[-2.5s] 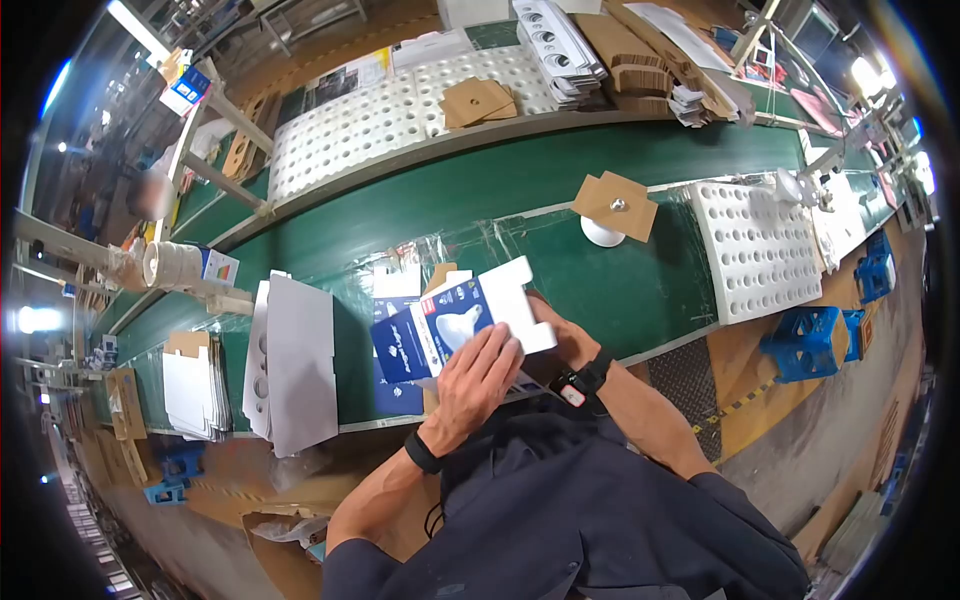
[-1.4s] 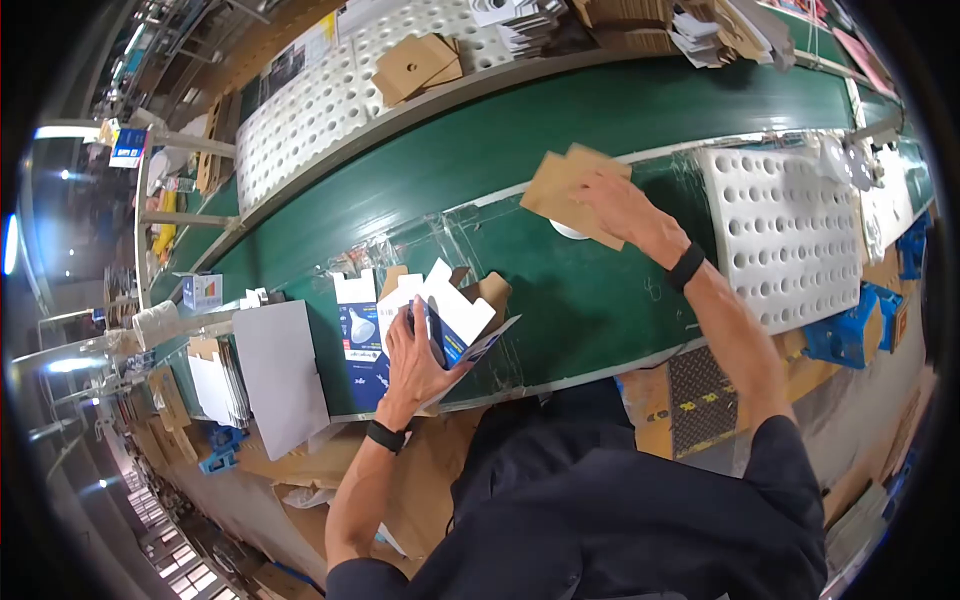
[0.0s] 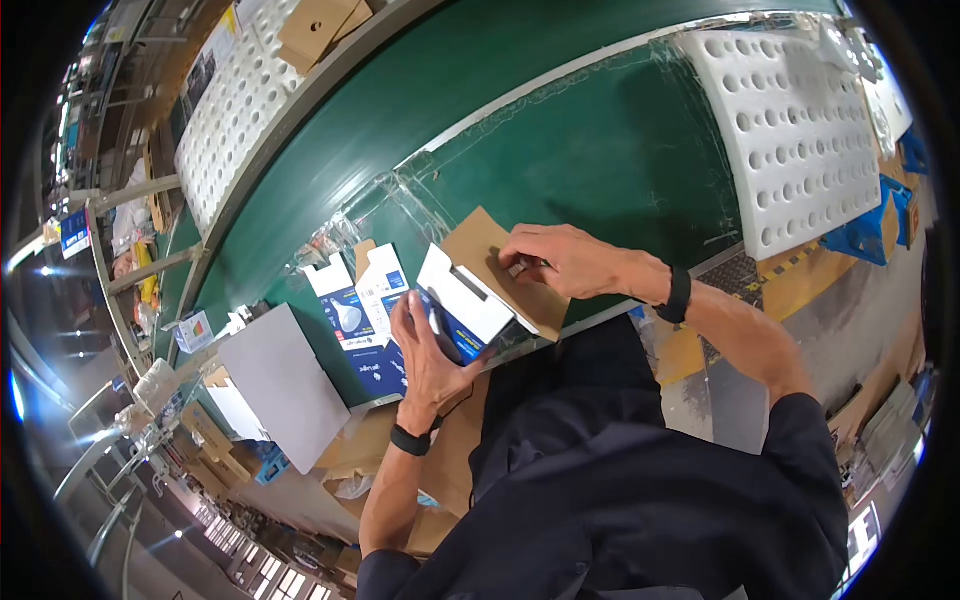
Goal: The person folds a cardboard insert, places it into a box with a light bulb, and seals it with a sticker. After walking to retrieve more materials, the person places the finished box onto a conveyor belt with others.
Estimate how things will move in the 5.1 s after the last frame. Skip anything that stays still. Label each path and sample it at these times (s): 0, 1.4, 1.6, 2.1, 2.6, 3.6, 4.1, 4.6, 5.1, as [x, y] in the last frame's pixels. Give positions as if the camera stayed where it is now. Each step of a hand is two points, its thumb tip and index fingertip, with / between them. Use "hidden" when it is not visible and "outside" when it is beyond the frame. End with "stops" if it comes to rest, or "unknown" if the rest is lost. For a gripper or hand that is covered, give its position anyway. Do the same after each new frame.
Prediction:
blue and white light bulb box: [462, 312] [489, 324] [507, 323] [528, 296] [517, 236] [524, 289] [514, 287] [520, 300] [514, 296]
brown cardboard insert with hole: [507, 271] [494, 247] [499, 237] [518, 197] hidden hidden hidden hidden hidden
left hand: [488, 350]/[414, 294] [519, 349]/[445, 313] [539, 350]/[467, 313] [560, 328]/[488, 284] [562, 249]/[463, 242] [485, 247]/[504, 241] [472, 266]/[469, 237] [484, 283]/[477, 252] [480, 292]/[474, 255]
right hand: [527, 271]/[504, 263] [538, 264]/[497, 261] [537, 277]/[501, 284] [539, 262]/[523, 268] [526, 219]/[521, 216] [531, 224]/[525, 216] [501, 236]/[496, 238] [516, 273]/[489, 256] [510, 277]/[491, 249]

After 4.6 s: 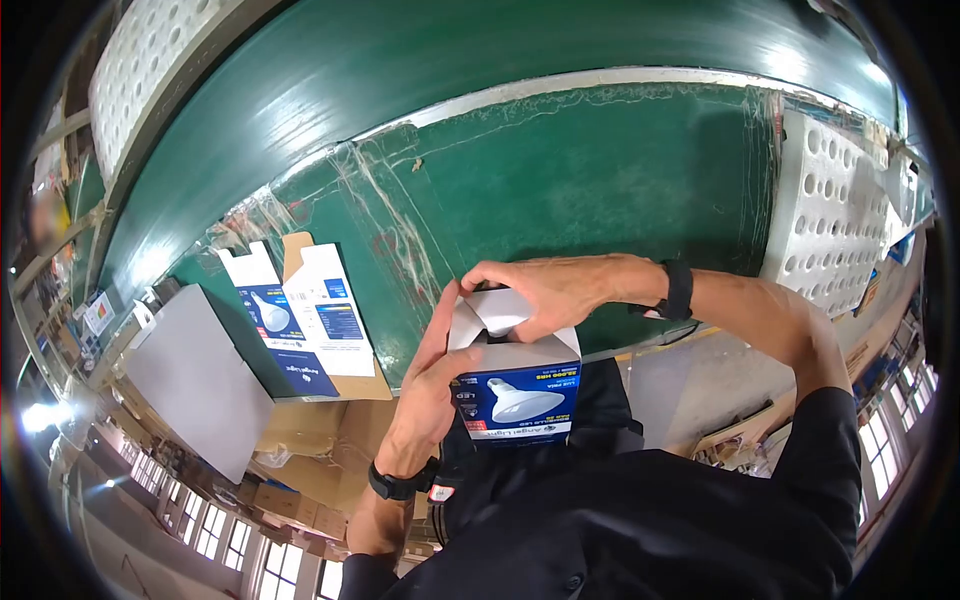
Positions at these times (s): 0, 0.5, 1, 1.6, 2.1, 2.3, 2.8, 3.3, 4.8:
blue and white light bulb box: [513, 375] [508, 373] [517, 378] [488, 375] [479, 402] [457, 395] [459, 379] [435, 468] [469, 381]
white light bulb: hidden hidden hidden hidden hidden [455, 387] [437, 365] [422, 465] hidden
left hand: [474, 355]/[459, 289] [468, 368]/[457, 295] [506, 416]/[476, 318] [438, 348]/[428, 309] [371, 300]/[455, 297] [371, 340]/[445, 316] [443, 424]/[391, 369] [401, 436]/[351, 411] [494, 356]/[511, 335]
right hand: [513, 339]/[473, 295] [508, 349]/[477, 285] [516, 344]/[520, 327] [553, 293]/[533, 266] [566, 488]/[560, 448] [507, 471]/[525, 435] [481, 392]/[493, 350] [485, 534]/[466, 498] [483, 427]/[550, 486]

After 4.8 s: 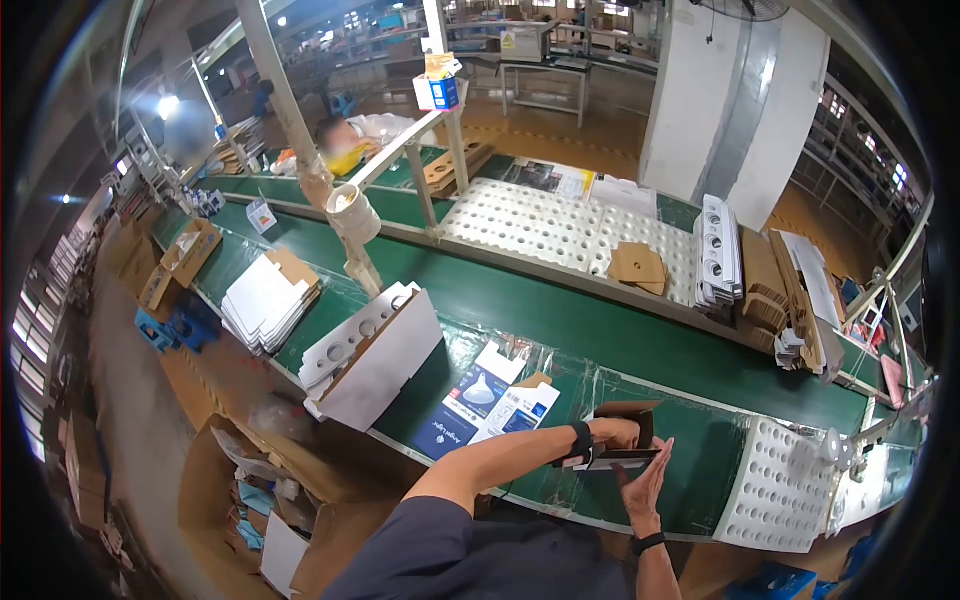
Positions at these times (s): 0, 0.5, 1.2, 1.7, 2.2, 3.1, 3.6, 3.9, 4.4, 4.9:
blue and white light bulb box: [621, 442] [624, 440] [624, 430] [622, 432] [629, 431] [633, 424] [621, 428] [621, 426] [592, 440] [569, 462]
white light bulb: hidden hidden hidden [635, 423] [641, 421] [634, 413] [619, 423] [621, 426] [593, 438] [570, 463]
small cardboard scrap: [580, 421] [580, 421] [580, 421] [580, 421] [580, 421] [580, 421] [580, 421] [580, 421] [580, 421] [625, 388]
left hand: [620, 454]/[626, 453] [616, 459]/[620, 458] [620, 449]/[622, 445] [617, 443]/[617, 441] [634, 448]/[622, 448] [627, 419]/[643, 386] [615, 463]/[616, 441] [622, 458]/[620, 453] [573, 472]/[580, 465] [553, 492]/[559, 485]
right hand: [616, 465]/[672, 437] [618, 464]/[673, 434] [616, 458]/[671, 430] [626, 457]/[672, 425] [631, 450]/[660, 444] [648, 439]/[668, 406] [631, 463]/[637, 428] [632, 459]/[630, 448] [639, 435]/[649, 412] [625, 416]/[629, 393]

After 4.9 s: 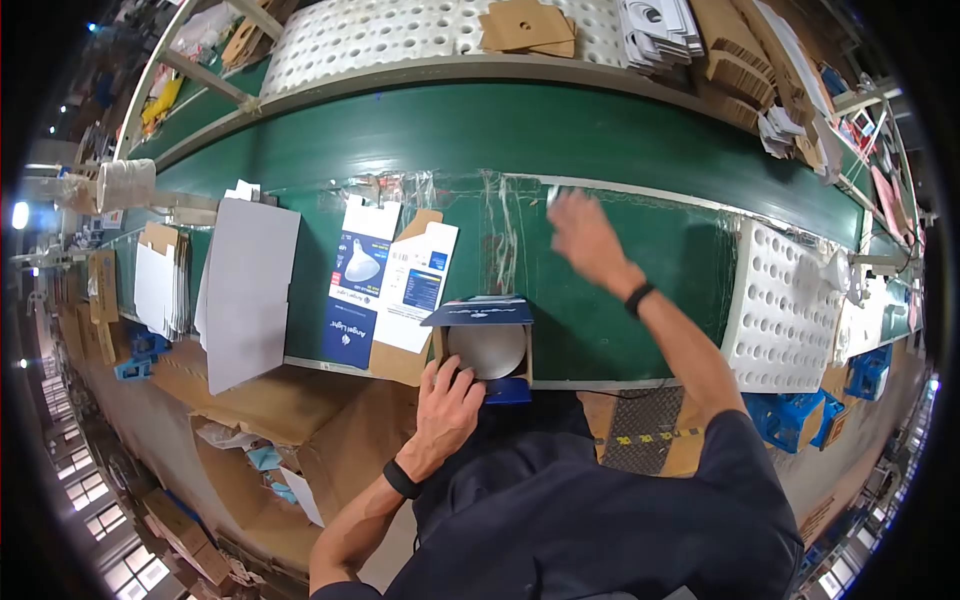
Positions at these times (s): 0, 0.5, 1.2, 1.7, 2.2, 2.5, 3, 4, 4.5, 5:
blue and white light bulb box: [485, 345] [513, 276] [510, 270] [511, 278] [499, 273] [495, 268] [501, 259] [307, 133] [284, 142] [237, 149]
white light bulb: [486, 346] [497, 272] hidden hidden hidden hidden hidden hidden hidden hidden
small cardboard scrap: [554, 195] [491, 87] stops
left hand: [474, 394]/[478, 384] [492, 332]/[498, 322] [493, 333]/[498, 295] [466, 335]/[471, 310] [483, 323]/[474, 300] [479, 301]/[443, 280] [520, 244]/[461, 226] [323, 106]/[295, 78] [289, 107]/[247, 103] [400, 252]/[352, 243]
right hand: [558, 241]/[556, 208] [529, 277]/[541, 237] [515, 321]/[493, 271] [522, 316]/[497, 309] [525, 337]/[505, 302] [514, 280]/[537, 235] [543, 278]/[527, 265] [555, 295]/[555, 283] [527, 301]/[531, 289] [683, 367]/[681, 356]

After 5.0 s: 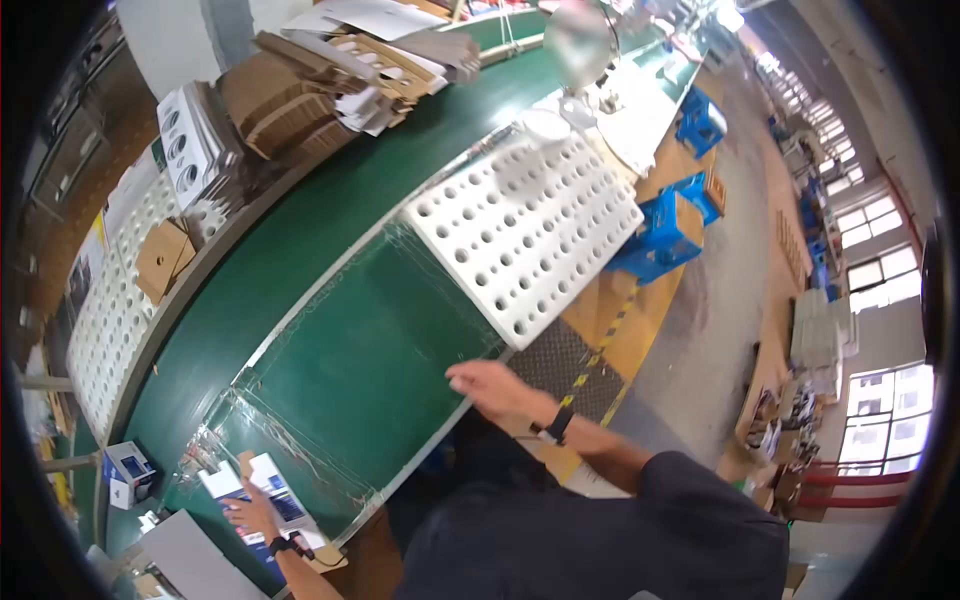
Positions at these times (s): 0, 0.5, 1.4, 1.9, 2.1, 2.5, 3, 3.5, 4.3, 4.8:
blue and white light bulb box: [267, 502] [267, 502] [267, 502] [267, 502] [267, 502] [267, 502] [290, 505] [298, 480] [267, 496] [230, 509]
left hand: [245, 482]/[221, 501] [329, 512]/[320, 510] [520, 323]/[493, 304] [457, 504]/[429, 508] [480, 530]/[466, 536] [357, 552]/[345, 557] [305, 556]/[304, 570] [302, 544]/[295, 551] [289, 500]/[227, 497] [244, 511]/[192, 510]
right hand: [455, 383]/[450, 373] [562, 241]/[565, 232] [578, 259]/[580, 264] [541, 354]/[534, 355] [525, 369]/[514, 367] [476, 387]/[466, 383] [263, 466]/[246, 443] [255, 453]/[266, 441] [280, 315]/[285, 313] [184, 270]/[166, 255]

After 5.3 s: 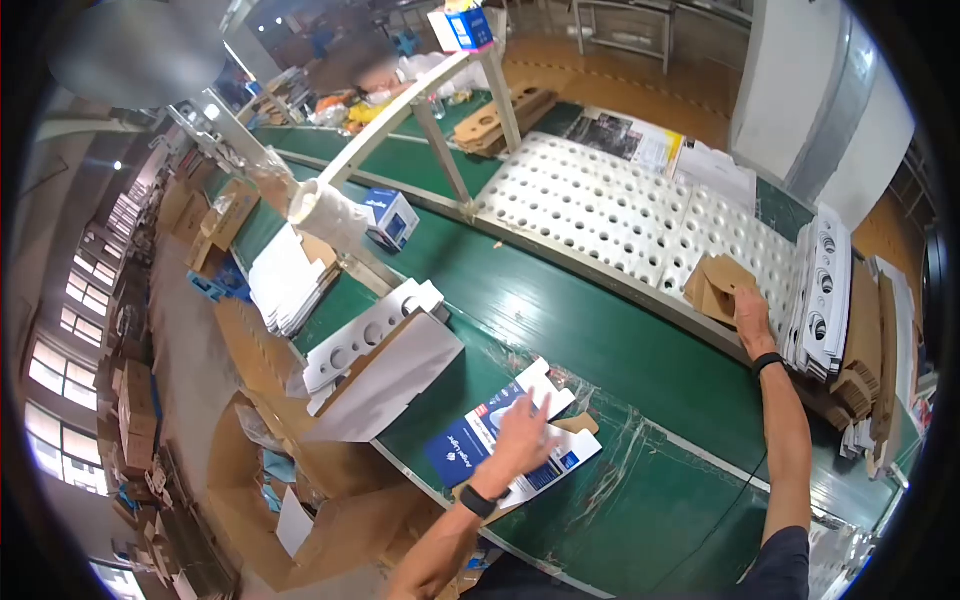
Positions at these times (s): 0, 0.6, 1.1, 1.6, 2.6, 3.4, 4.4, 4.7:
blue and white light bulb box: [513, 439] [513, 439] [513, 439] [513, 439] [513, 439] [511, 464] [519, 510] hidden
brown cardboard insert with hole: [725, 282] [689, 514] [731, 580] [753, 568] [659, 515] [655, 511] [649, 505] [669, 525]
white light bulb: hidden hidden [853, 533] [763, 578] [654, 520] [657, 513] [648, 509] [648, 513]
left hand: [555, 439]/[548, 394] [673, 523]/[683, 511] outside/[727, 583] outside/[755, 579] [636, 519]/[653, 491] [527, 458]/[514, 399] [516, 544]/[516, 488] unknown
right hand: [741, 301]/[737, 292] [742, 531]/[745, 529] [853, 526]/[860, 531] [776, 599]/[799, 568] [653, 529]/[660, 512] [548, 471]/[552, 466] [642, 511]/[658, 504] [671, 528]/[684, 531]

